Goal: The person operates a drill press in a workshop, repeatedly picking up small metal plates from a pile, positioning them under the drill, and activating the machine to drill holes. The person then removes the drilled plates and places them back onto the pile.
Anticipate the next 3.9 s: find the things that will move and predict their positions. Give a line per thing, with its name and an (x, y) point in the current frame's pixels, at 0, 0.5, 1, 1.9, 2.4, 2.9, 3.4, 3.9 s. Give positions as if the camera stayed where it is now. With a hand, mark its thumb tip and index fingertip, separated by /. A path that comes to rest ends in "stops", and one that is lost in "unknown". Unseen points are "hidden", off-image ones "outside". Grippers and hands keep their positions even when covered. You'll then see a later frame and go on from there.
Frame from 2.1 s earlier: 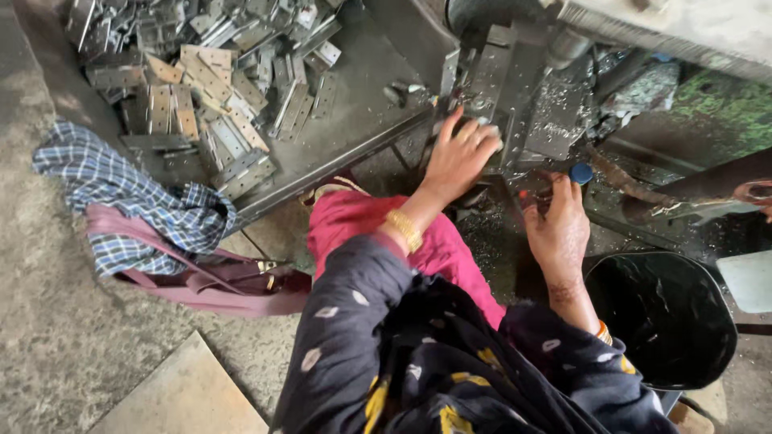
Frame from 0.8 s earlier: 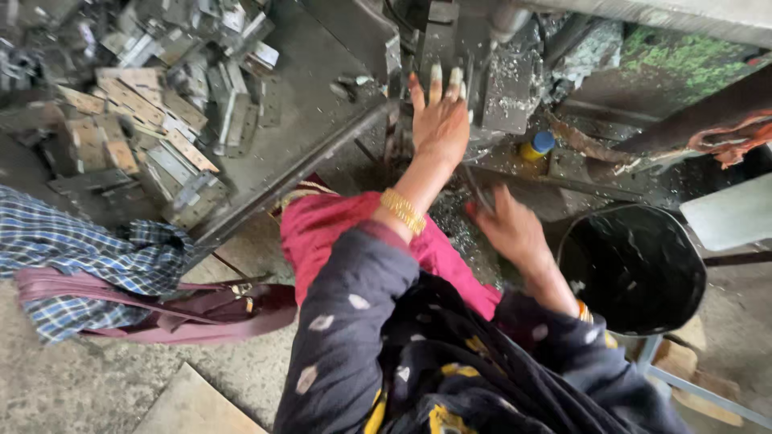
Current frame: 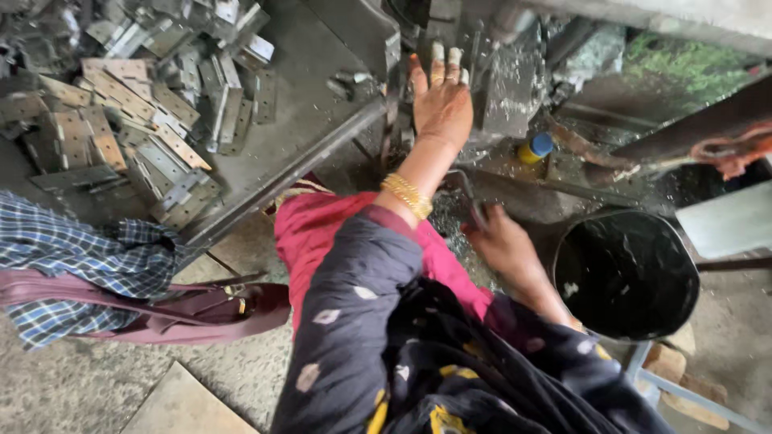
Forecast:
bent metal lever handle: (472, 203) (470, 189) stops
grey steel hinge plate: hidden hidden hidden hidden (261, 111) (263, 108) (427, 74) (440, 58)
left hand: (459, 89)/(460, 65) (419, 89)/(416, 66) (308, 106)/(292, 102) (262, 115)/(236, 106) (266, 130)/(246, 118) (262, 133)/(236, 112) (450, 111)/(439, 86) (461, 102)/(453, 85)
right hand: (469, 226)/(486, 215) (479, 213)/(502, 190) (495, 187)/(506, 161) (490, 190)/(503, 163) (498, 187)/(504, 165) (488, 199)/(502, 177) (471, 203)/(495, 176) (463, 216)/(487, 185)

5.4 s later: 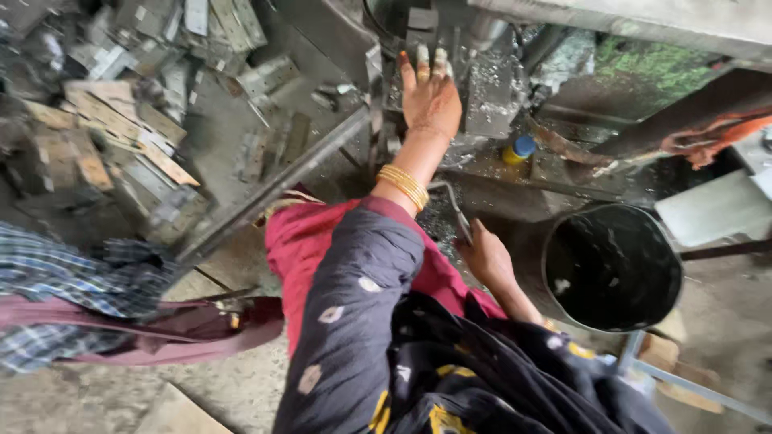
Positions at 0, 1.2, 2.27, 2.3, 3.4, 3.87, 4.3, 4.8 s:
bent metal lever handle: (458, 215) (465, 180) (457, 198) (458, 213) (457, 196) stops
dark steel hinge plate: (289, 136) (289, 136) (289, 136) (289, 136) (289, 136) (289, 122) (435, 86) (422, 70)
left hand: (450, 83)/(450, 58) (459, 121)/(441, 102) (450, 106)/(446, 84) (452, 102)/(447, 79) (410, 106)/(408, 83) (297, 126)/(285, 112) (443, 104)/(448, 79) (458, 112)/(441, 91)
right hand: (458, 240)/(477, 230) (472, 190)/(485, 167) (459, 226)/(472, 213) (457, 228)/(469, 215) (461, 224)/(479, 203) (483, 188)/(495, 165) (477, 184)/(496, 161) (464, 218)/(478, 201)

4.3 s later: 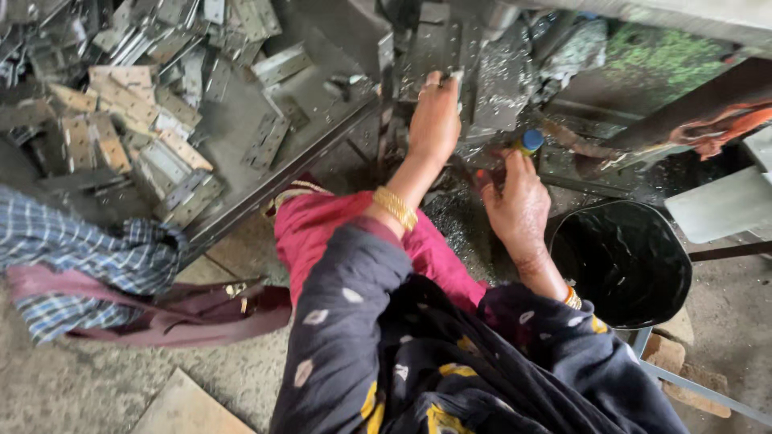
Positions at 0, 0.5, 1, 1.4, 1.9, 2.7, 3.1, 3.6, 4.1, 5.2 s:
bent metal lever handle: (470, 176) (465, 183) (466, 201) (463, 195) (466, 198) hidden hidden hidden (450, 183) (460, 177)
dark steel hinge plate: (444, 75) (431, 61) (430, 55) hidden hidden hidden hidden hidden hidden hidden
left hand: (452, 95)/(457, 70) (466, 104)/(449, 83) (458, 94)/(453, 63) (452, 80)/(451, 60) (466, 68)/(463, 45) (455, 121)/(468, 97) (468, 97)/(466, 65) (440, 95)/(430, 68) (446, 88)/(430, 63) (442, 81)/(445, 55)
right hand: (484, 175)/(504, 152) (471, 210)/(484, 193) (462, 214)/(481, 206) (464, 221)/(484, 211) (462, 226)/(482, 213) (482, 168)/(508, 146) (473, 173)/(500, 157) (449, 172)/(471, 151) (449, 207)/(462, 198) (464, 203)/(480, 188)

